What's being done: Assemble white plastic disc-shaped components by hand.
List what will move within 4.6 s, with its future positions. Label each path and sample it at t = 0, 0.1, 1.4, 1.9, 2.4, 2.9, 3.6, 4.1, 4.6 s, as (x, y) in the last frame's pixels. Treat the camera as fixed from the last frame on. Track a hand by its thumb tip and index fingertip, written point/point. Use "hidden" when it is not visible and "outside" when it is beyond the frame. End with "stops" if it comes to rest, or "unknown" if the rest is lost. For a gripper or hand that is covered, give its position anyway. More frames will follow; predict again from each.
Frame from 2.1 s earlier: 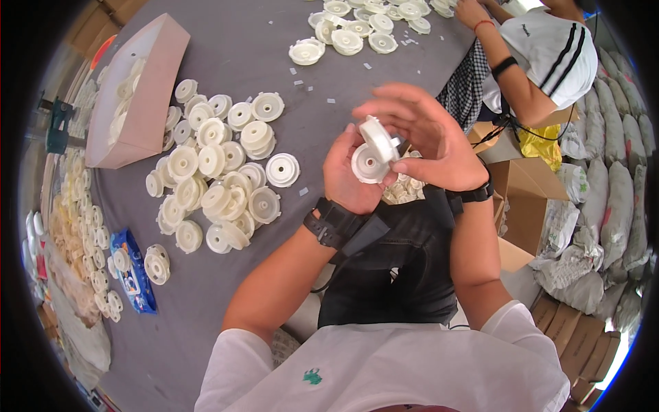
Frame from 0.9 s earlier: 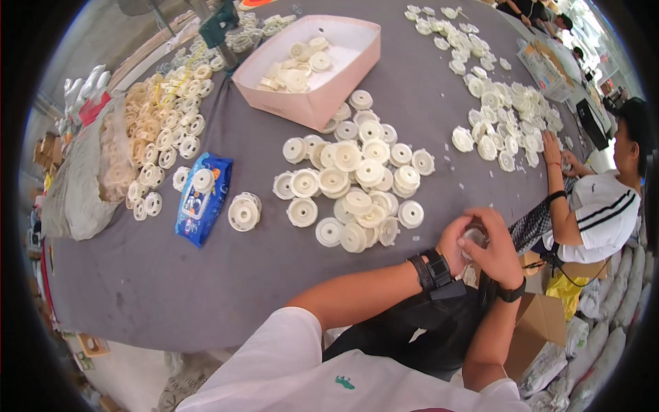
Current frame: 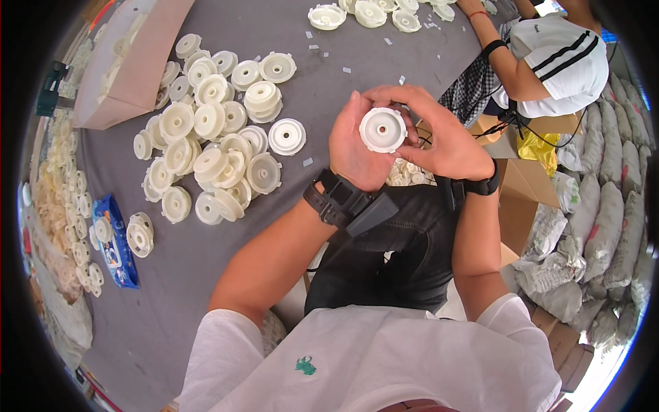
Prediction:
white plastic disc: hidden hidden hidden hidden (381, 96) (390, 92) (408, 80) (401, 82) (407, 82)
white plastic disc: hidden hidden (363, 1) (375, 7) (370, 112) (376, 121) stops
white plastic disc: hidden hidden hidden hidden (382, 129) (388, 121) (386, 108) (391, 116) (389, 114)
left hand: (352, 94)/(395, 97) (352, 93)/(394, 96) (374, 103)/(397, 98) (374, 101)/(395, 95) (349, 87)/(392, 84) (357, 88)/(396, 84) (360, 88)/(392, 77) (370, 92)/(403, 75) (363, 90)/(394, 77)
right hand: (400, 148)/(381, 105) (401, 148)/(380, 105) (365, 21)/outside (376, 20)/outside (389, 132)/(370, 82) (400, 109)/(406, 62) (408, 106)/(427, 42) (413, 108)/(425, 40) (422, 106)/(430, 43)

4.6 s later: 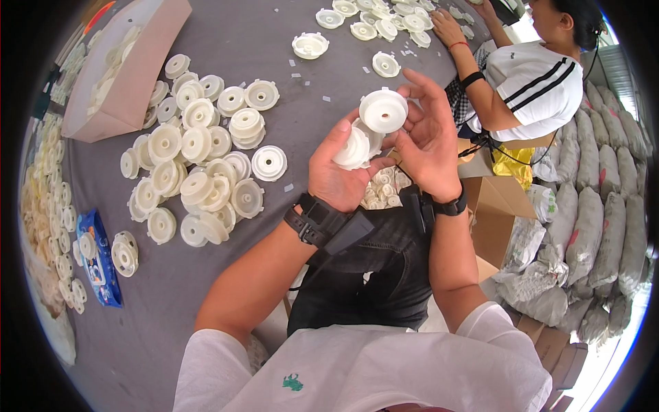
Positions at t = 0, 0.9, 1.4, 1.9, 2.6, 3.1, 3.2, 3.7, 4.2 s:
white plastic disc: (383, 111) (386, 129) (432, 121) (416, 173) hidden hidden hidden hidden hidden
white plastic disc: (350, 146) (353, 148) (349, 147) (353, 145) (365, 141) hidden (57, 90) hidden hidden
white plastic disc: (366, 141) (365, 160) (362, 159) (362, 159) (350, 140) (362, 141) (364, 142) (377, 143) (390, 129)
left hand: (342, 119)/(371, 106) (344, 120)/(381, 111) (336, 121)/(374, 119) (339, 121)/(375, 122) (328, 118)/(366, 119) (347, 125)/(367, 128) (353, 122)/(374, 126) (355, 122)/(379, 117) (365, 132)/(378, 123)
right hand: (397, 133)/(406, 74) (399, 126)/(400, 120) (426, 118)/(412, 116) (428, 150)/(429, 144) (376, 146)/(369, 117) (120, 72)/(124, 32) (166, 105)/(151, 74) (369, 149)/(363, 123) (411, 119)/(406, 98)

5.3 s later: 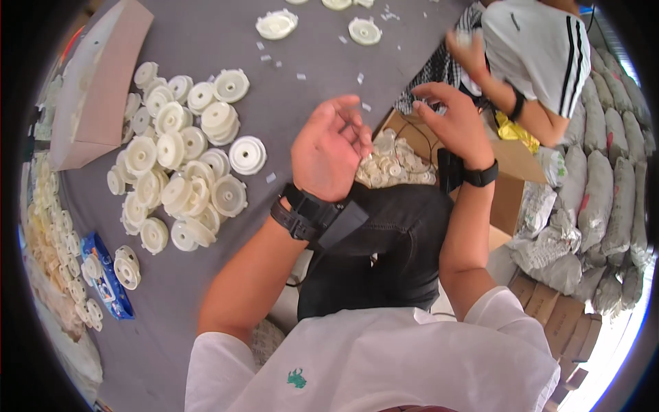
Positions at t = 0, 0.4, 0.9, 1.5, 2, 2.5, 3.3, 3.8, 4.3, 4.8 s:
white plastic disc: (364, 31) (363, 28) (279, 19) (335, 74) (349, 131) (356, 132) (332, 112) (337, 108) (392, 115) hidden
white plastic disc: (277, 24) (277, 24) (271, 29) (318, 71) (343, 120) (350, 121) (322, 108) (324, 122) (321, 123) (327, 126)
white plastic disc: hidden hidden hidden (317, 65) (343, 105) (348, 105) (316, 97) (321, 94) (320, 96) (326, 93)
left hand: (326, 107)/(354, 99) (331, 110)/(355, 105) (341, 110)/(362, 102) (307, 88)/(337, 73) (337, 100)/(348, 83) (345, 99)/(355, 84) (315, 94)/(321, 74) (301, 93)/(322, 74) (303, 97)/(318, 75) (307, 98)/(326, 75)
right hand: (420, 105)/(418, 94) (358, 35)/(357, 10) (264, 37)/(264, 16) (338, 99)/(306, 55) (343, 5)/(346, 0) outside (338, 138)/(327, 89) (348, 140)/(337, 84) (405, 138)/(387, 91) (344, 148)/(330, 98)

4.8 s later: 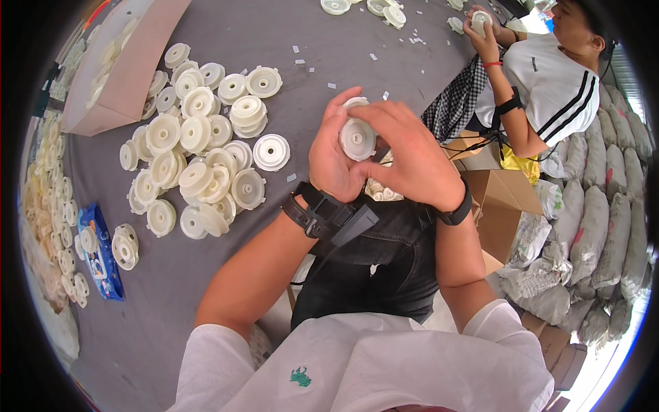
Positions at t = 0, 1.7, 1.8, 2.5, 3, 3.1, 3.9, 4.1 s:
white plastic disc: (356, 107) (361, 120) (362, 120) (385, 98) (397, 98) (438, 129) hidden hidden
left hand: (339, 109)/(358, 90) (334, 107)/(365, 93) (335, 106)/(365, 93) (358, 105)/(381, 114) (360, 109)/(380, 110) (355, 110)/(373, 106) (357, 121)/(372, 113) (364, 124)/(378, 116)
right hand: (368, 161)/(362, 112) (389, 143)/(372, 121) (388, 142)/(372, 121) (412, 101)/(393, 103) (426, 101)/(409, 103) (457, 135)/(451, 133) (356, 10)/outside (361, 6)/outside

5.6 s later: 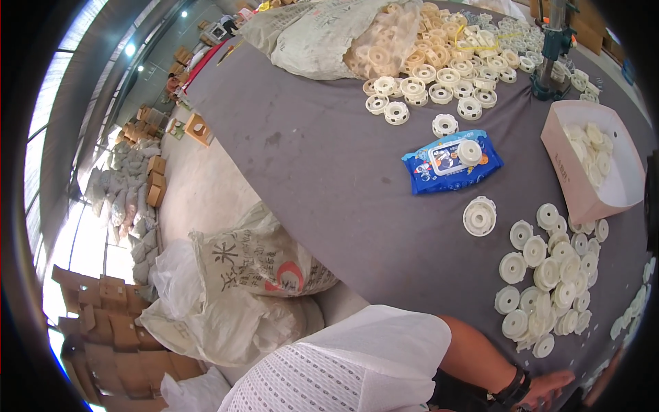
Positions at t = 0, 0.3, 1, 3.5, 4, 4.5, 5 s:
white plastic disc: hidden hidden hidden (565, 386) (560, 396) outside (551, 394)
white plastic disc: hidden (583, 372) (562, 391) (547, 389) (541, 397) (535, 409) (550, 387)
white plastic disc: hidden hidden hidden (546, 403) (543, 407) (540, 398) (535, 388)
left hand: (569, 383)/(567, 390) (569, 370)/(566, 382) (575, 351)/(575, 374) (565, 379)/(567, 373) (557, 395)/(561, 390) (543, 408)/(547, 407) (558, 377)/(557, 383)

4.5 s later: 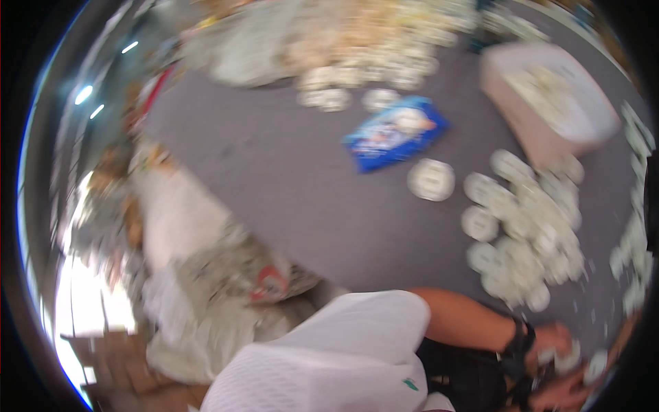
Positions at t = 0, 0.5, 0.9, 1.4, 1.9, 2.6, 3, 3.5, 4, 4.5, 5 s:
white plastic disc: (595, 368) (588, 355) (585, 353) (588, 357) hidden hidden hidden hidden hidden hidden hidden
white plastic disc: (567, 357) (559, 339) (559, 335) (559, 333) (559, 328) (559, 332) (566, 341) (566, 335) hidden hidden hidden
white plastic disc: (548, 356) (555, 333) (556, 328) (556, 325) (556, 318) (556, 316) (558, 308) (560, 309) (561, 318) (552, 339) (567, 354)
white plastic disc: (549, 345) (540, 337) (539, 333) (540, 332) (540, 328) (539, 335) (538, 331) (541, 334) (545, 341) (539, 351) (538, 341)
left hand: (556, 354)/(559, 352) (561, 321)/(562, 327) (560, 316)/(560, 323) (561, 316)/(561, 323) (558, 312)/(561, 319) (562, 310)/(568, 327) (560, 307)/(566, 323) (561, 310)/(568, 325) (562, 317)/(564, 333) (557, 324)/(559, 340) (560, 323)/(561, 338)
right hand: (584, 364)/(597, 368) (581, 349)/(598, 360) (576, 346)/(597, 353) (581, 351)/(598, 355) unknown

